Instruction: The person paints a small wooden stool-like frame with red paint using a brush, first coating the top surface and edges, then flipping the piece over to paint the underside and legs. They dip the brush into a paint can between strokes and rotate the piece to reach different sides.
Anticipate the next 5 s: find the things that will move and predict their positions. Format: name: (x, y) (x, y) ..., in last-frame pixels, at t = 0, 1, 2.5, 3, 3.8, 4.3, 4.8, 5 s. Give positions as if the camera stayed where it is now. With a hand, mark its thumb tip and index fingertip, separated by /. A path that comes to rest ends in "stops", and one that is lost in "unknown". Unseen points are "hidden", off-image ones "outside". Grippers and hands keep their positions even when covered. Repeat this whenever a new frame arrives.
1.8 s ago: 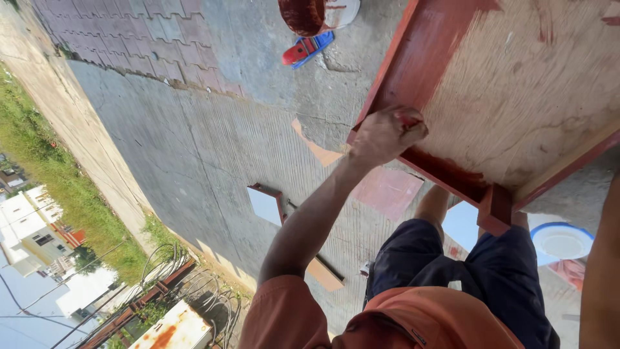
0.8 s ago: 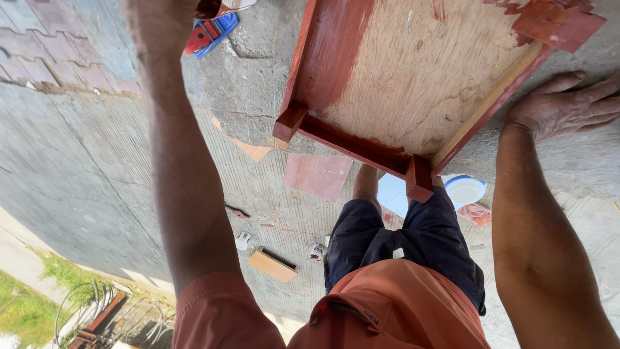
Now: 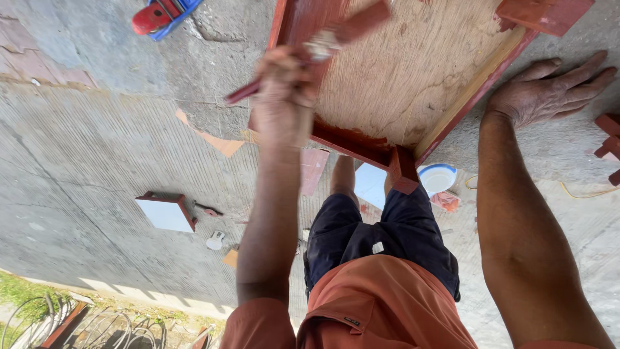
paintbrush with dark red handle: (308, 53) (415, 59) (425, 91) (459, 86) (437, 107) (432, 134) (422, 159) (389, 156)
left hand: (279, 64)/(281, 60) (422, 40)/(428, 54) (411, 99)/(414, 103) (462, 95)/(460, 87) (431, 119)/(433, 121) (428, 145)/(424, 142) (436, 159)/(423, 164) (404, 150)/(396, 152)
right hand: (568, 57)/outside (570, 55)/outside (580, 68)/outside (586, 70)/outside (581, 70)/outside (587, 75)/outside (583, 71)/outside (576, 77)/outside

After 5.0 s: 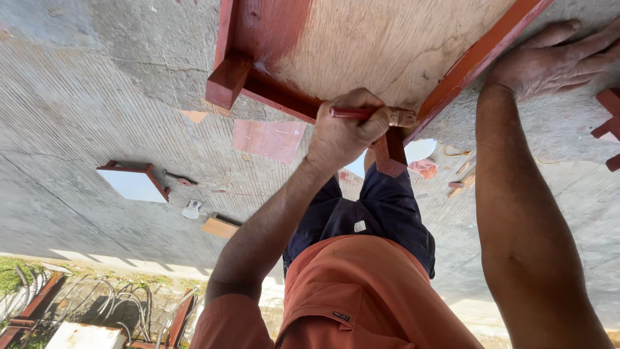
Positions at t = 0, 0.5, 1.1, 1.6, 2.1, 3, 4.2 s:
paintbrush with dark red handle: (375, 115) (381, 89) (380, 93) (385, 102) (397, 131) (398, 79) (405, 66)
left hand: (392, 109)/(382, 112) (407, 85)/(398, 101) (392, 86)/(392, 98) (401, 91)/(394, 106) (411, 128)/(403, 122) (404, 94)/(387, 102) (428, 59)/(428, 58)
right hand: (584, 24)/outside (567, 23)/outside (568, 22)/(600, 27) (568, 19)/(584, 25) (573, 17)/(598, 22) (574, 8)/(578, 23) (569, 17)/outside

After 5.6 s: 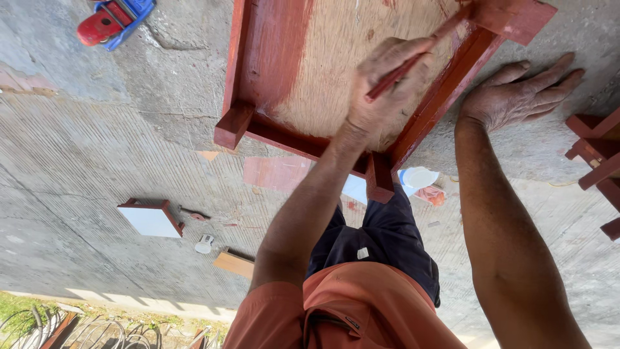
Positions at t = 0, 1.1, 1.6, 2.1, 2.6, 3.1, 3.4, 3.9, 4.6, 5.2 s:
paintbrush with dark red handle: (420, 53) (420, 32) (376, 81) (352, 104) (298, 157) (242, 146) (221, 160) (200, 176) outside outside
left hand: (427, 54)/(427, 32) (413, 28)/(413, 8) (358, 79)/(360, 59) (353, 110)/(353, 99) (299, 158)/(297, 146) (226, 150)/(239, 137) (197, 166)/(214, 149) (175, 186)/(192, 168) outside outside

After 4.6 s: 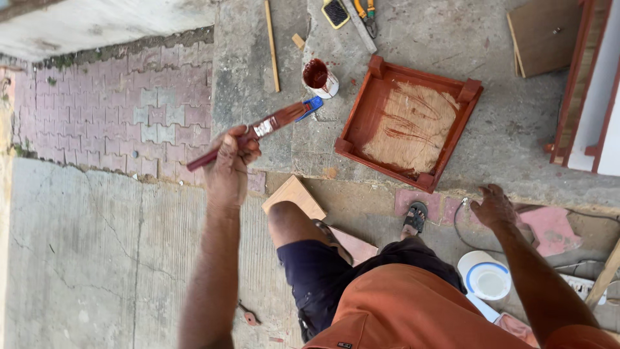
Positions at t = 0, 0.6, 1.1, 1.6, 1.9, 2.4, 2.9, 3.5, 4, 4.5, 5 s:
paintbrush with dark red handle: (248, 136) (258, 91) (303, 80) (314, 92) (297, 92) (300, 89) (302, 94) (437, 131) (391, 115) (401, 112) (445, 134)
left hand: (229, 136)/(242, 129) (254, 90)/(253, 87) (307, 80)/(304, 78) (320, 91)/(317, 87) (295, 88)/(296, 88) (293, 89)/(292, 86) (291, 97)/(290, 95) (437, 136)/(441, 125) (389, 126)/(398, 115) (397, 114)/(402, 109) (441, 132)/(451, 124)
right hand: (467, 200)/(479, 182) (479, 209)/(492, 192) (514, 174)/(543, 179) (521, 160)/(556, 172) (515, 164)/(549, 178) (516, 174)/(549, 182) (513, 174)/(544, 184) (506, 173)/(540, 181) (507, 180)/(539, 190) stops

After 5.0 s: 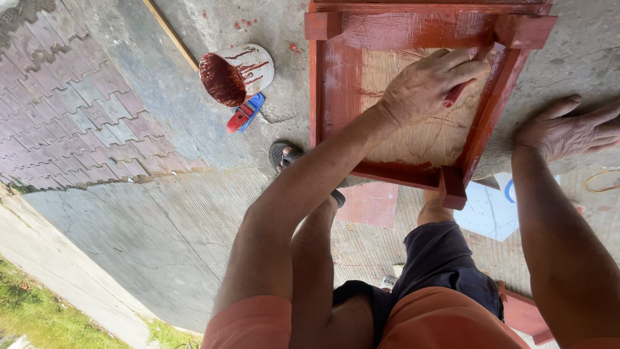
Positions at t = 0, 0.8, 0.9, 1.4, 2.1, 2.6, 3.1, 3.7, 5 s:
paintbrush with dark red handle: (470, 76) (349, 57) (352, 59) (379, 54) (370, 66) (439, 66) (463, 83) (467, 79) (185, 92)
left hand: (463, 71)/(479, 56) (358, 63)/(360, 51) (356, 62)/(357, 49) (379, 59)/(382, 52) (382, 61)/(384, 57) (448, 73)/(451, 61) (471, 87)/(476, 76) (460, 76)/(480, 75) (180, 94)/(180, 86)

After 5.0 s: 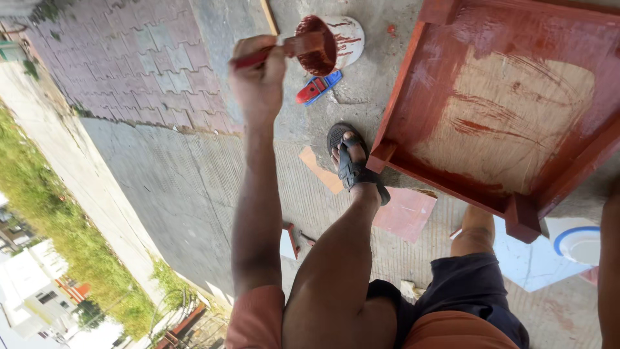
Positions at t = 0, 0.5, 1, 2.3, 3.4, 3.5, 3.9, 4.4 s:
paintbrush with dark red handle: (279, 51) (291, 49) (260, 64) (523, 182) (520, 177) (511, 189) (545, 125) (549, 104)
left hand: (273, 52)/(276, 44) (295, 50)/(290, 44) (244, 68)/(241, 61) (530, 183)/(541, 176) (532, 193)/(534, 188) (526, 180)/(528, 179) (542, 132)/(571, 129) (562, 116)/(580, 98)

